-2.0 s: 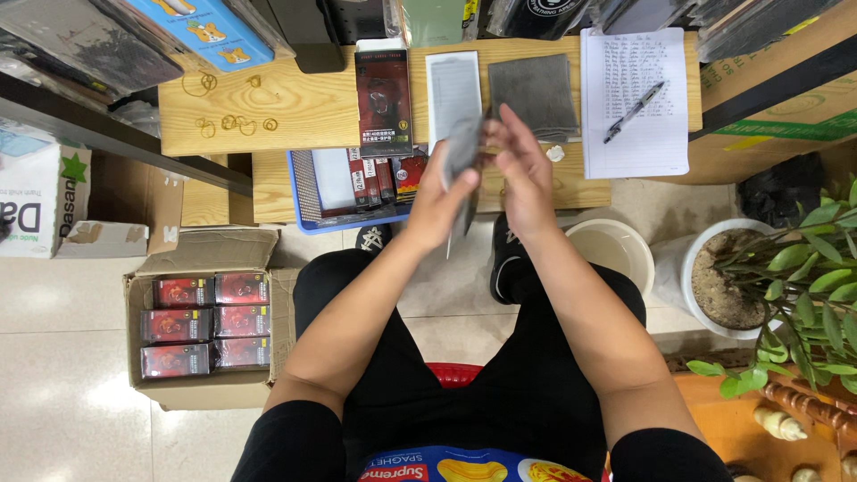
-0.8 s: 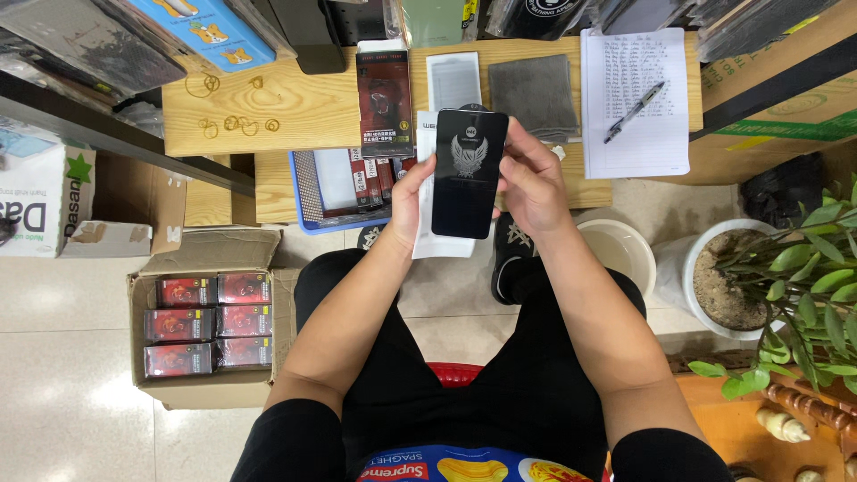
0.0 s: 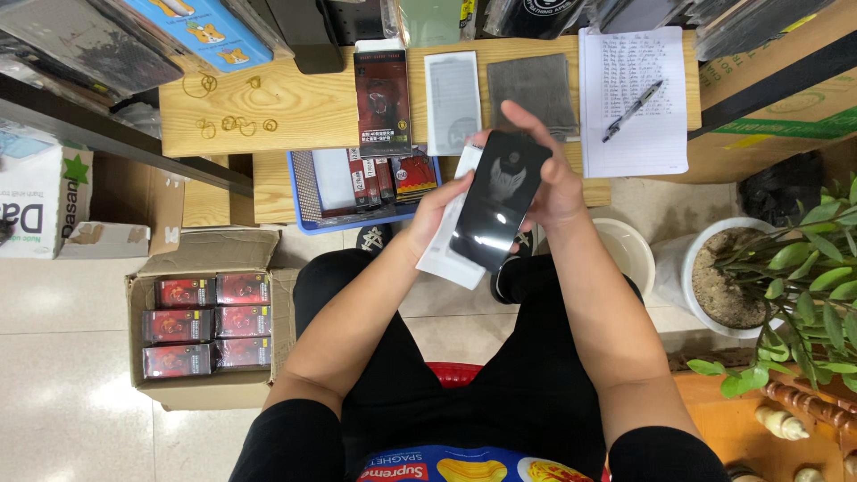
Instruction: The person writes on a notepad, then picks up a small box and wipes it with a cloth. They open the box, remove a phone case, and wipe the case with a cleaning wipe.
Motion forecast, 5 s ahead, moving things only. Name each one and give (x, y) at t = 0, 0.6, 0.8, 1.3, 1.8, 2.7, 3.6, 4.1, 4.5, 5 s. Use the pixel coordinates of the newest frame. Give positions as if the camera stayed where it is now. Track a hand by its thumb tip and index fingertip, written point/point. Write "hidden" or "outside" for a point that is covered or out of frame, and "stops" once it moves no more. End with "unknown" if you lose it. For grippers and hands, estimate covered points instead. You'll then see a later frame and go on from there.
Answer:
black glass screen protector: (499, 199) (533, 181) (535, 175) (570, 145) (552, 148) hidden hidden hidden hidden hidden
white paper sleeve: (451, 228) (464, 195) (464, 209) (462, 229) (476, 245) (469, 211) (461, 184) (442, 165) (480, 202) (433, 176)
left hand: (485, 182)/(511, 182) (463, 180)/(468, 149) (465, 171)/(473, 161) (492, 199)/(494, 204) (509, 219)/(513, 220) (476, 166)/(477, 165) (475, 165)/(467, 162) (425, 130)/(435, 151) (480, 169)/(478, 190) (395, 118)/(398, 140)
right hand: (552, 175)/(509, 112) (558, 133)/(527, 101) (564, 131)/(531, 98) (637, 101)/(589, 65) (613, 99)/(562, 66) (493, 172)/(477, 152) (476, 163)/(479, 134) (441, 198)/(439, 209) (518, 123)/(497, 147) (451, 203)/(445, 206)

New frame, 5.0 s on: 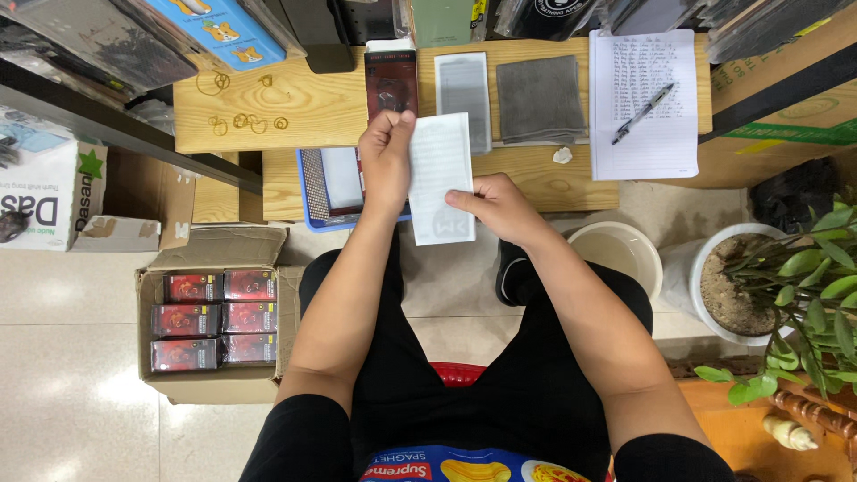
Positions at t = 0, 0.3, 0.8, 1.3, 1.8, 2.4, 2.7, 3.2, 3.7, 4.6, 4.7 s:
white paper sleeve: (441, 178) (450, 161) (441, 131) (386, 102) stops
white paper sleeve: (463, 94) (463, 94) (463, 94) (463, 94) (448, 105) (412, 121) hidden hidden hidden (431, 151) hidden
black glass screen protector: hidden hidden hidden hidden hidden hidden hidden hidden (448, 80) (440, 70) (484, 95)
left hand: (404, 120)/(406, 142) (437, 129)/(439, 155) (439, 144)/(431, 134) (379, 121)/(366, 113) (387, 126)/(362, 113) (440, 127)/(427, 112) (421, 115)/(430, 115) (400, 126)/(476, 129) (412, 132)/(480, 145) (413, 131)/(471, 145) (462, 143)/(502, 153)
right hand: (458, 205)/(452, 208) (467, 182)/(461, 196) (457, 175)/(455, 196) (481, 153)/(503, 154) (473, 143)/(491, 149) (489, 149)/(488, 159) (465, 195)/(464, 201) (450, 220)/(453, 227) (453, 209)/(453, 208) (498, 172)/(489, 167) (541, 137)/(524, 118)

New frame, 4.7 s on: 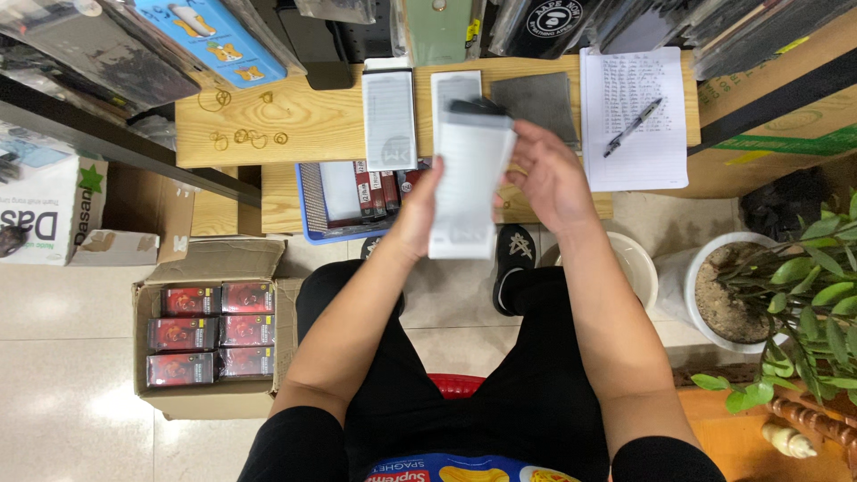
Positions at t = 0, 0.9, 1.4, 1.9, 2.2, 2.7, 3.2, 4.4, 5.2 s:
white paper sleeve: (470, 186) (520, 237) (522, 239) (502, 232) (486, 219) (482, 189) (430, 164) (426, 161) (474, 185)
black glass screen protector: (478, 111) (549, 150) (599, 136) (507, 191) (489, 200) (480, 190) (431, 159) (432, 157) (475, 192)
left hand: (457, 158)/(497, 167) (495, 223)/(550, 225) (510, 239)/(553, 233) (485, 184)/(537, 206) (467, 173)/(518, 195) (462, 172)/(502, 183) (399, 143)/(448, 143) (399, 139)/(456, 140) (458, 175)/(498, 190)
right hand: (534, 151)/(517, 133) (600, 140)/(557, 107) (665, 109)/(641, 85) (553, 133)/(524, 118) (535, 143)/(513, 133) (509, 179)/(501, 127) (438, 261)/(412, 219) (424, 277)/(400, 233) (502, 194)/(509, 133)

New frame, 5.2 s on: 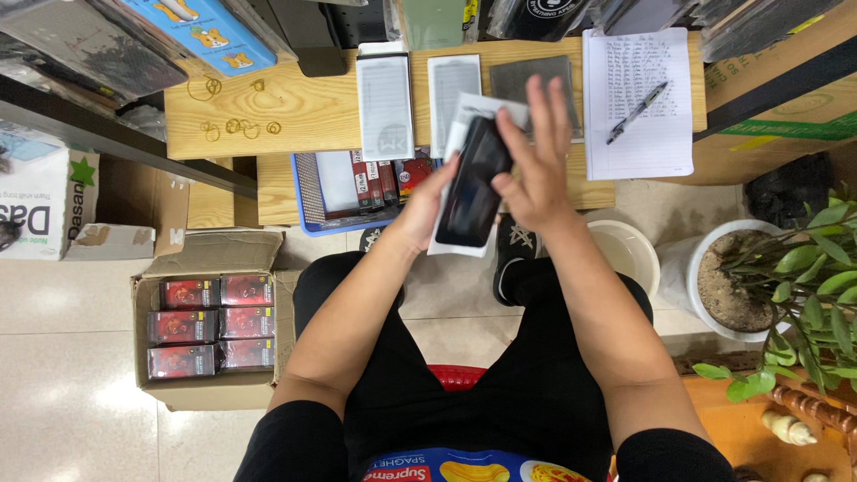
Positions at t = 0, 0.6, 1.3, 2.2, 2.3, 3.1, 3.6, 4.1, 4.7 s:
white paper sleeve: (471, 174) (457, 161) (478, 173) (444, 153) (434, 149) (388, 124) (389, 131) (389, 137) (399, 146)
black glass screen protector: (474, 181) (457, 161) (480, 182) (464, 164) (455, 157) (396, 123) (394, 124) (391, 126) (408, 133)
left hand: (456, 163)/(498, 178) (423, 139)/(470, 143) (468, 170)/(498, 177) (436, 146)/(482, 144) (425, 141)/(477, 135) (359, 117)/(426, 104) (356, 115)/(408, 91) (346, 117)/(404, 95) (373, 120)/(427, 109)
right hand: (501, 183)/(508, 118) (449, 223)/(426, 180) (487, 189)/(490, 125) (508, 175)/(507, 115) (499, 184)/(495, 125) (459, 213)/(440, 168) (449, 240)/(426, 189) (468, 223)/(452, 168) (451, 249)/(432, 197)

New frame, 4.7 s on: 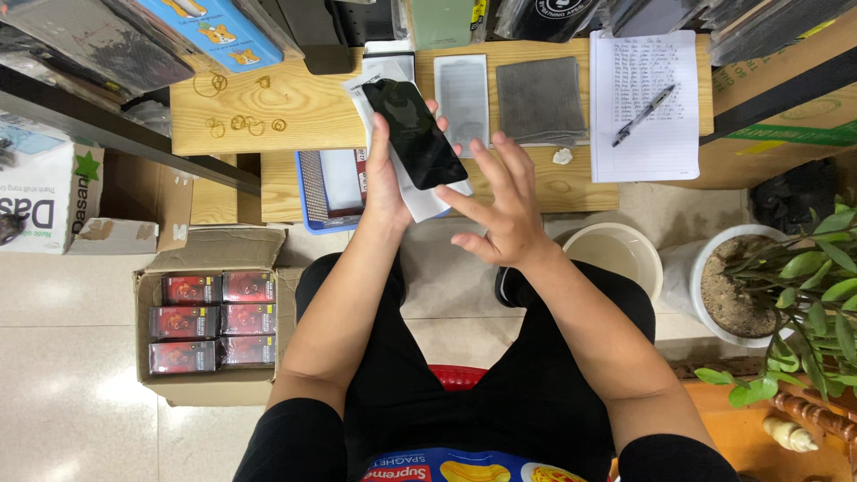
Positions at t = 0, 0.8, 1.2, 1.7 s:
white paper sleeve: (404, 147) (446, 152) (472, 166) (475, 157)
black glass screen protector: (414, 134) (466, 165) (487, 180) (494, 171)
left hand: (379, 120)/(432, 110) (467, 178)/(451, 102) (512, 238)/(487, 109) (516, 229)/(485, 115)
right hand: (455, 252)/(437, 198) (484, 239)/(456, 185) (522, 207)/(497, 147) (531, 163)/(533, 105)

